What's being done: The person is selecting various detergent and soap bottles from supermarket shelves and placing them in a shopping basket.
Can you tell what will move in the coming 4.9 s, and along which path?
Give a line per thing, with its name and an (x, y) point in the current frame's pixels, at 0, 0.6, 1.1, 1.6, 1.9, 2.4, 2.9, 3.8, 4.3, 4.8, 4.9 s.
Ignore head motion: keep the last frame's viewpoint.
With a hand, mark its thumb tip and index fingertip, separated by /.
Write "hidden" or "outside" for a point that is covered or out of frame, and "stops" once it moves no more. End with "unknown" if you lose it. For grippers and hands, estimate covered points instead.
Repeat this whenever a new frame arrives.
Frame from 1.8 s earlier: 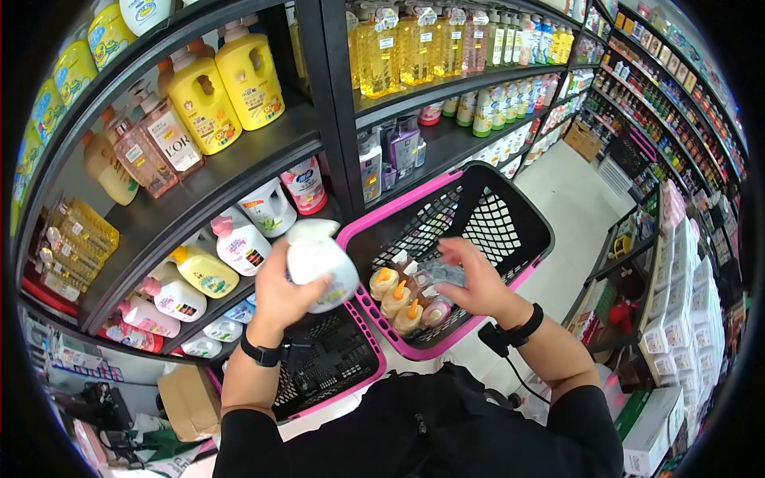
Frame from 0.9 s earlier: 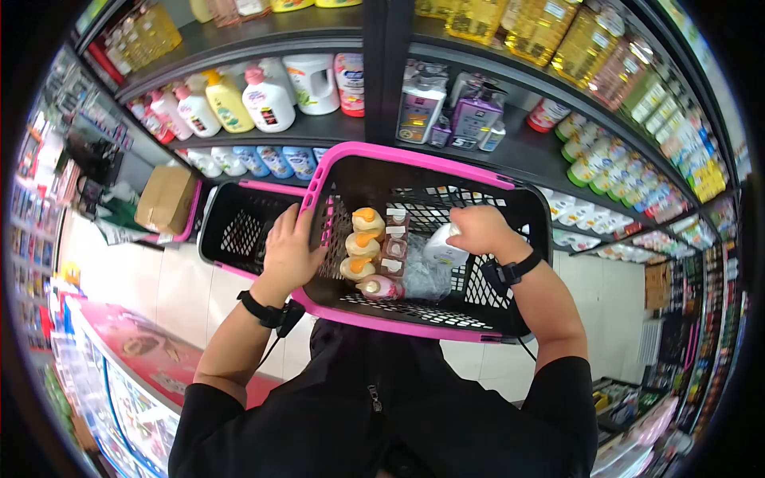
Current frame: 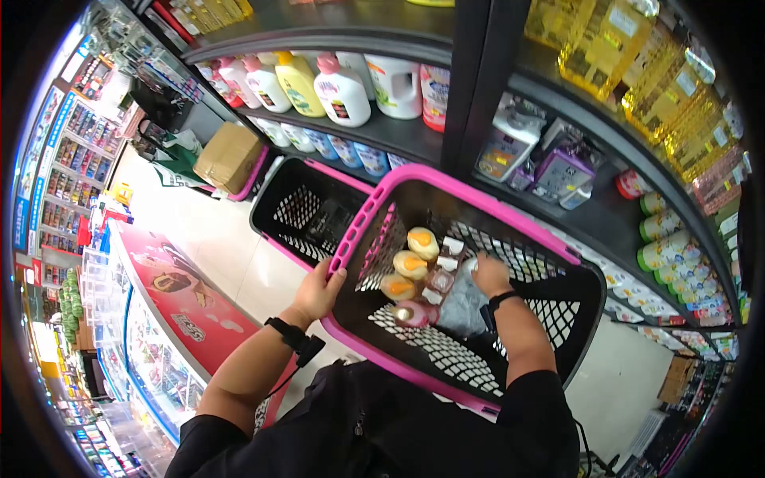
white bottle with pink pump: (342, 94) (342, 94) (342, 94) (345, 95) (345, 94) (348, 96) (349, 97) (288, 195) (268, 295) (335, 313) (367, 313)
left hand: (344, 271)/(335, 262) (342, 267)/(340, 263) (310, 104)/(301, 84) (335, 99)/(324, 71) (331, 103)/(321, 74) (343, 102)/(331, 71) (344, 104)/(337, 76) (247, 181)/(283, 156) (249, 293)/(300, 255) (310, 295)/(346, 250) (327, 259)/(349, 228)
right hand: (475, 271)/(481, 259) (485, 286)/(495, 274) (421, 370)/(432, 363) (419, 370)/(420, 371) (420, 370)/(419, 371) (423, 369)/(423, 369) (425, 368)/(426, 370) (390, 326)/(403, 317) (235, 253)/(274, 233) (322, 322)/(364, 317) (376, 329)/(420, 327)

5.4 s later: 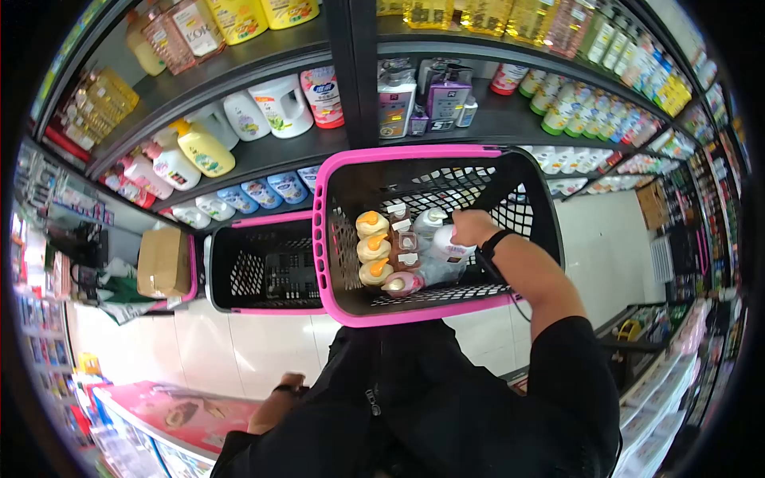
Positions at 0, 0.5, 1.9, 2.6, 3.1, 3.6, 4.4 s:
white bottle with pink pump: (452, 243) (429, 236) stops
pale yellow pump bottle: (204, 149) (204, 149) (203, 149) (210, 153) (217, 214) (373, 284) (444, 262)
left hand: (304, 379)/(301, 378) (350, 414)/(347, 415) (192, 152)/(172, 132) (203, 156)/(188, 146) (194, 244)/(192, 198) (362, 308)/(348, 252) (342, 287)/(320, 262)
right hand: (455, 239)/(460, 223) (434, 241)/(436, 226) (355, 310)/(359, 292) (358, 305)/(364, 297) (216, 266)/(213, 212) (349, 306)/(365, 270) (452, 259)/(461, 241)

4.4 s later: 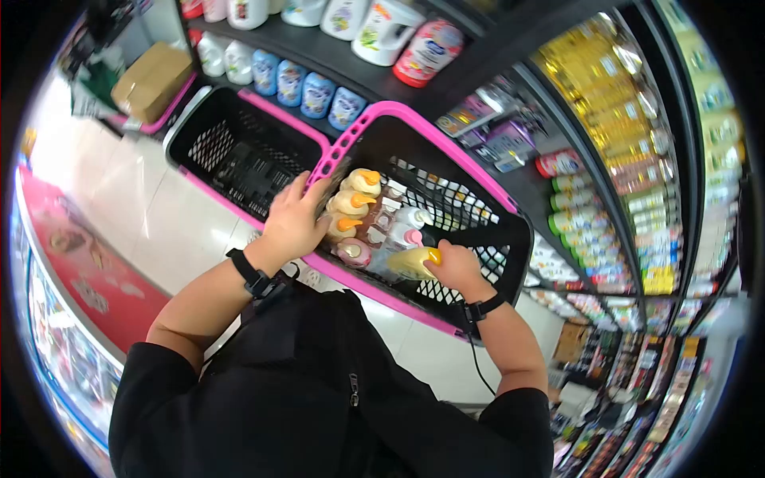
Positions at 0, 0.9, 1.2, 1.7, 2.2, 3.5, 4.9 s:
pale yellow pump bottle: (414, 262) (388, 258) (390, 257) (396, 246) stops
white bottle with pink pump: (247, 11) (247, 11) (247, 11) (247, 11) (247, 11) (250, 20) (414, 261)
left hand: (325, 219)/(324, 180) (321, 215)/(319, 180) (320, 217)/(318, 181) (250, 130)/(244, 98) (239, 4)/outside (244, 13)/outside (329, 228)/(337, 202)
right hand: (427, 264)/(443, 255) (395, 258)/(407, 251) (398, 269)/(409, 254) (387, 255)/(397, 240) (321, 261)/(332, 260) (325, 254)/(334, 257) (429, 269)/(447, 254)

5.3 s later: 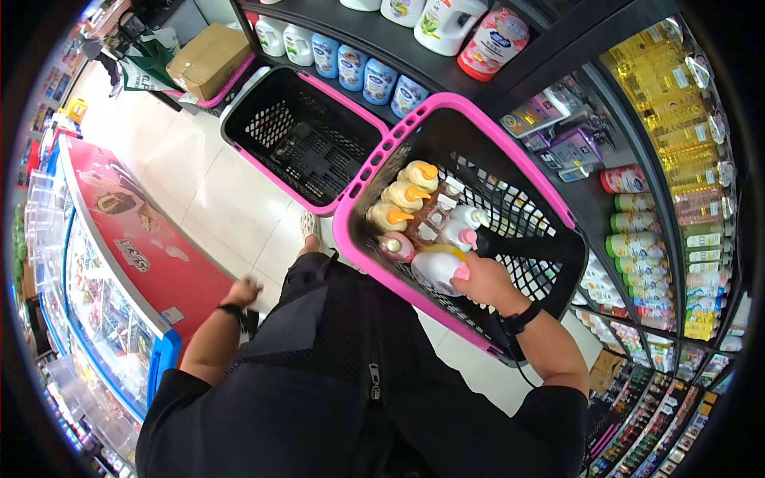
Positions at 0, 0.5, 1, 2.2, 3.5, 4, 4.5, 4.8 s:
light pink pump bottle: outside outside outside outside outside outside (248, 50) (262, 89)
left hand: (259, 287)/(253, 283) (261, 285)/(256, 285) (255, 301)/(248, 298) (239, 36)/(237, 35) outside outside (238, 25)/(241, 5) (240, 84)/(270, 27)
right hand: (456, 282)/(470, 268) (445, 278)/(456, 264) (430, 278)/(438, 266) (387, 252)/(404, 246) (376, 249)/(378, 256) (370, 242)/(374, 249) (372, 219)/(376, 221) (366, 164)/(400, 134)

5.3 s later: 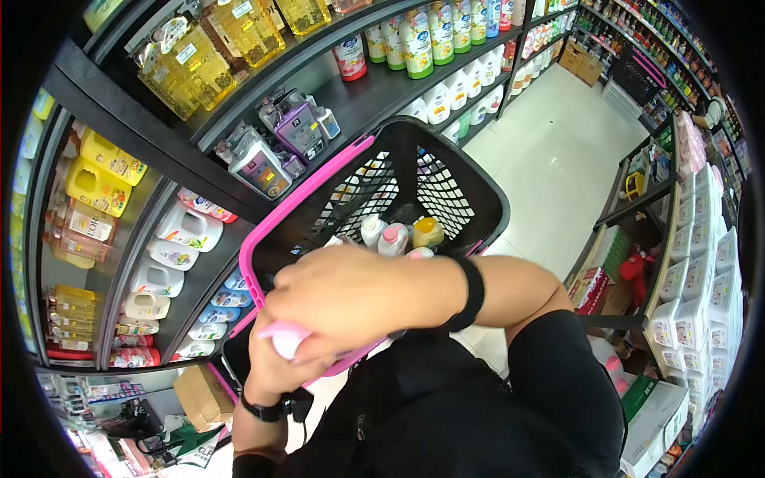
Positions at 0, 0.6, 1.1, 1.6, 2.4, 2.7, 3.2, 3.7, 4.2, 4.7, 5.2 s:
light pink pump bottle: (287, 341) (376, 205) (393, 207) stops
red-pink bottle with cream pump: (135, 356) (135, 356) (135, 356) (135, 356) (135, 356) (137, 358) (142, 353) (141, 354) (140, 356) (141, 357) (155, 371)
left hand: (333, 357)/(298, 308) (334, 319)/(315, 296) (313, 340)/(300, 336) (311, 342)/(301, 337) (142, 362)/(146, 360) (124, 359)/(123, 364) (124, 348)/(117, 349) (127, 348)/(119, 358) (130, 351)/(121, 351) (130, 352)/(118, 352) (147, 372)/(135, 371)
right hand: (307, 347)/(292, 318) (375, 196)/(384, 176) (395, 198)/(397, 183) (402, 212)/(399, 191) (366, 311)/(366, 290) (342, 346)/(342, 340) stops

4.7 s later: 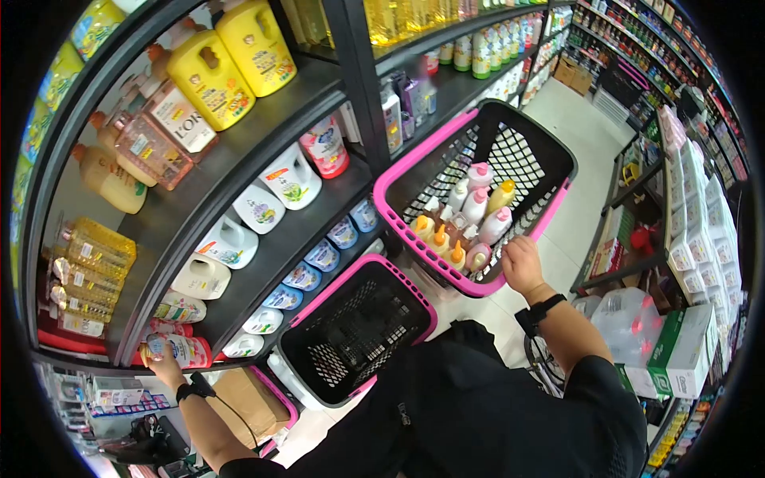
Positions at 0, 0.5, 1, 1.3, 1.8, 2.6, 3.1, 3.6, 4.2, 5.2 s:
red-pink bottle with cream pump: (178, 351) (206, 365) (326, 338) (448, 279) (547, 180) (539, 185) (531, 191) (523, 195) (527, 190) (549, 175)
left hand: (166, 342)/(145, 343) (200, 364)/(178, 364) (344, 357)/(298, 329) (477, 297)/(437, 252) (561, 198)/(537, 163) (493, 254)/(486, 249) (495, 252)/(492, 251) (497, 250)/(494, 252) (497, 251)/(494, 252) (497, 255)/(490, 261)
right hand: (502, 254)/(505, 252) (503, 256)/(504, 254) (470, 265)/(466, 243) (506, 280)/(488, 240) (567, 175)/(555, 159) (546, 172)/(544, 161) (542, 183)/(537, 180) (522, 195)/(516, 192) (525, 191)/(518, 188) (553, 174)/(557, 175)

